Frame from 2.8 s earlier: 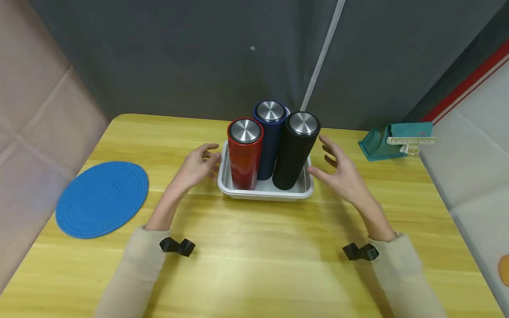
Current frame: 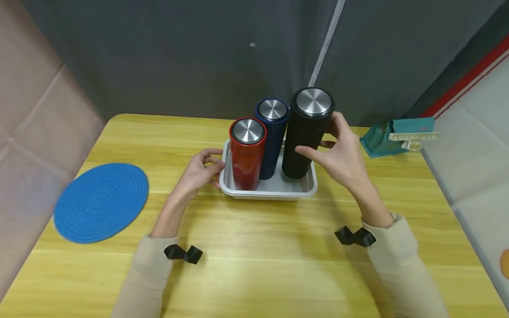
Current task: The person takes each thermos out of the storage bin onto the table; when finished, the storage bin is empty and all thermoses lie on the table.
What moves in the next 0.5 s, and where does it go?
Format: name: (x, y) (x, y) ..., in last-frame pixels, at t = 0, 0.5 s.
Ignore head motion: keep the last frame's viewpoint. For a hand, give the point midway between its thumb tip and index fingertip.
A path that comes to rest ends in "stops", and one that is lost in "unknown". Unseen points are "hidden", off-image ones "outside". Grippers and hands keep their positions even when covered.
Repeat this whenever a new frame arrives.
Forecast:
black thermos: (305, 134) (319, 118)
right hand: (308, 130) (322, 114)

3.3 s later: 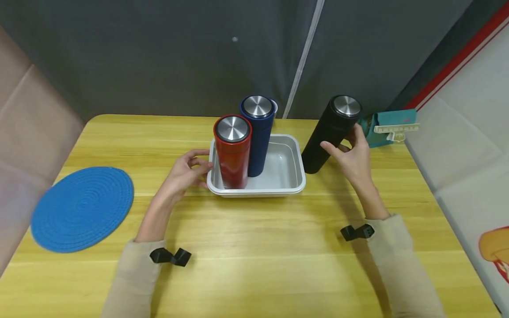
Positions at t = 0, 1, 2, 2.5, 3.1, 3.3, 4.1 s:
right hand: (334, 132) (346, 132) (317, 152) (293, 144) (265, 134) stops

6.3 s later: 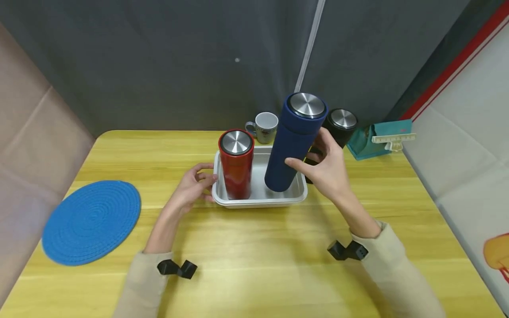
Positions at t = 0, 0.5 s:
navy blue thermos: (292, 142) (317, 138)
right hand: (296, 141) (322, 139)

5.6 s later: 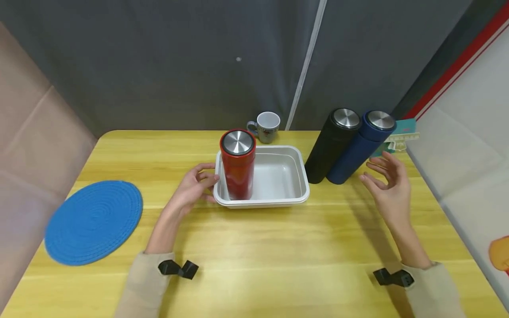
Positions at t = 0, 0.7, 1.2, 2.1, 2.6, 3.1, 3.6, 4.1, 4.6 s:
red thermos: (239, 166) (239, 166) (239, 166) (238, 166) (239, 165) (246, 162) (256, 158) (271, 145) (287, 139)
right hand: (374, 166) (324, 170) (286, 169) (242, 170) (241, 169) (247, 166) (258, 159) (273, 146) (289, 141)

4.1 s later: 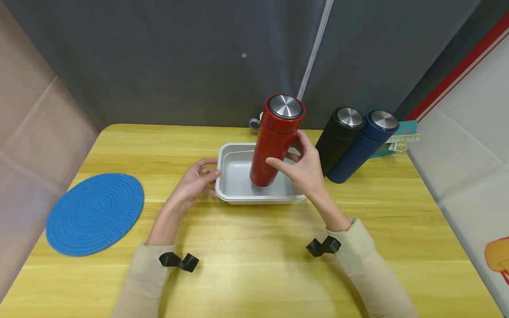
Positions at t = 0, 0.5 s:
red thermos: (274, 142) (290, 137)
right hand: (276, 143) (292, 139)

